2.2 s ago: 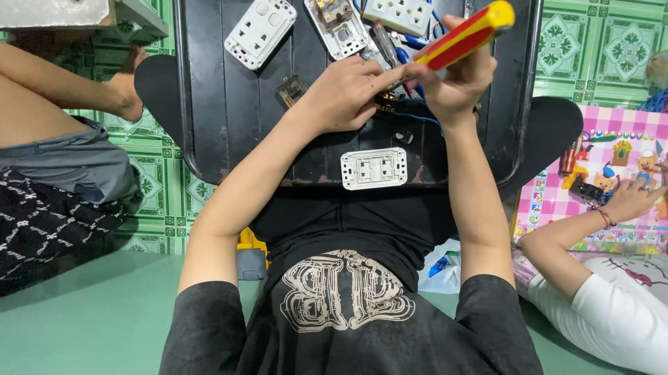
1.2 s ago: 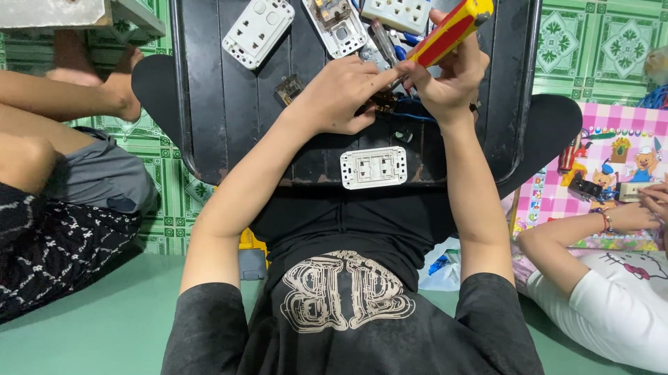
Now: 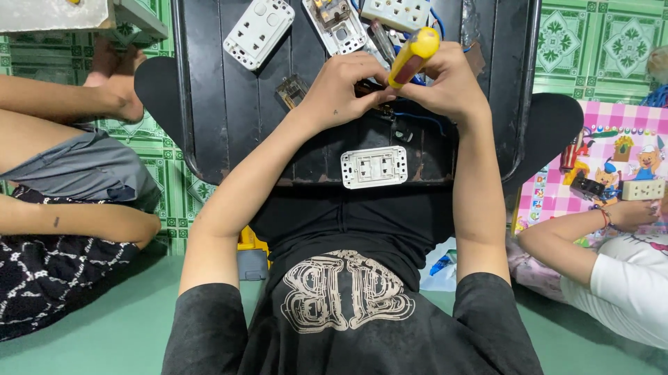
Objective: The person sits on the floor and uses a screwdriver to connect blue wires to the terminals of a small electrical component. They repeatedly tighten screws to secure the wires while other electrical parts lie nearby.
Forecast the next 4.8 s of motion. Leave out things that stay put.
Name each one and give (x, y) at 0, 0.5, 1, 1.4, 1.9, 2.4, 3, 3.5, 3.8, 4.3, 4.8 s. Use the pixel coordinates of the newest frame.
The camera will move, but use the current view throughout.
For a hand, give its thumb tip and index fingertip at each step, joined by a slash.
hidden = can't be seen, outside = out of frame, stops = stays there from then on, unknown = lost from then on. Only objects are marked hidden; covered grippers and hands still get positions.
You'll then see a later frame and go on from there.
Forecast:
red and yellow screwdriver: (407, 66) (412, 70) (411, 71) (408, 74) (422, 57) (425, 53) (403, 68) (407, 68) (432, 46) (414, 53) (427, 78)
black socket block with brass terminals and blue wires: (374, 96) (375, 96) (378, 100) (378, 101) (380, 103) (384, 100) (383, 102) (383, 103) (383, 104) (386, 108) (379, 108)
left hand: (396, 96)/(389, 90) (398, 96)/(390, 89) (390, 91)/(390, 91) (402, 94)/(395, 93) (395, 86)/(401, 88) (385, 85)/(404, 84) (389, 85)/(399, 89) (394, 88)/(403, 91) (389, 91)/(404, 92) (379, 90)/(385, 99) (401, 130)/(400, 95)
right hand: (384, 89)/(393, 84) (382, 90)/(393, 81) (384, 91)/(392, 78) (381, 90)/(391, 78) (397, 83)/(405, 59) (400, 72)/(410, 41) (415, 10)/(411, 56) outside/(423, 53) (393, 73)/(411, 89) (368, 88)/(378, 89) (398, 38)/(406, 84)

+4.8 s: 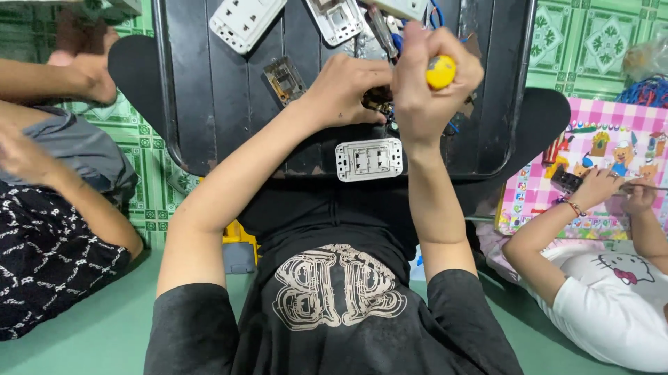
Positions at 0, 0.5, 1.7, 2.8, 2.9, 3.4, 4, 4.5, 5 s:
red and yellow screwdriver: (438, 73) (449, 32) (433, 73) (514, 27) (503, 23) (438, 17) (451, 17) stops
black socket block with brass terminals and blue wires: (377, 100) (380, 103) (383, 100) (369, 83) stops
left hand: (399, 124)/(399, 88) (383, 123)/(406, 76) (391, 121)/(401, 87) (340, 32)/(367, 14) (345, 32)/(357, 27) (350, 36)/(355, 29) (373, 56)/(371, 42) (375, 38)/(379, 33) (377, 37)/(383, 35)
right hand: (411, 29)/(415, 78) (420, 35)/(423, 73) (452, 57)/(430, 37) outside outside outside outside stops

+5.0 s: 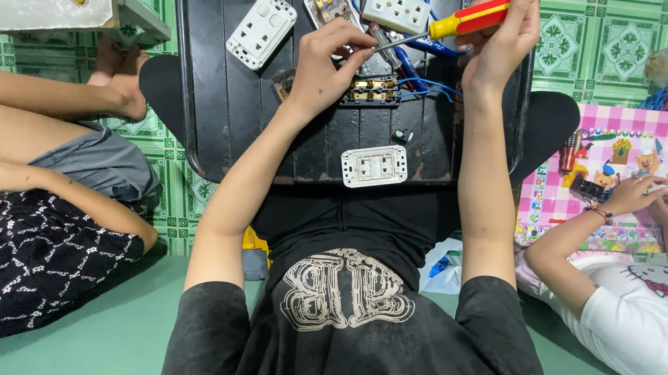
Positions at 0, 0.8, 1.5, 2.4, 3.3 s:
red and yellow screwdriver: (449, 26) (450, 25) (436, 19) (464, 15) (452, 23)
small dark translucent socket module: (283, 85) (283, 85) (283, 85) (283, 85) (321, 85)
left hand: (372, 48)/(378, 46) (368, 45)/(374, 42) (349, 29)/(348, 21) (267, 46)/(264, 51) (304, 79)/(309, 51)
right hand: (524, 4)/outside (526, 5)/outside (507, 12)/outside (530, 19)/(504, 10) (534, 17)/outside

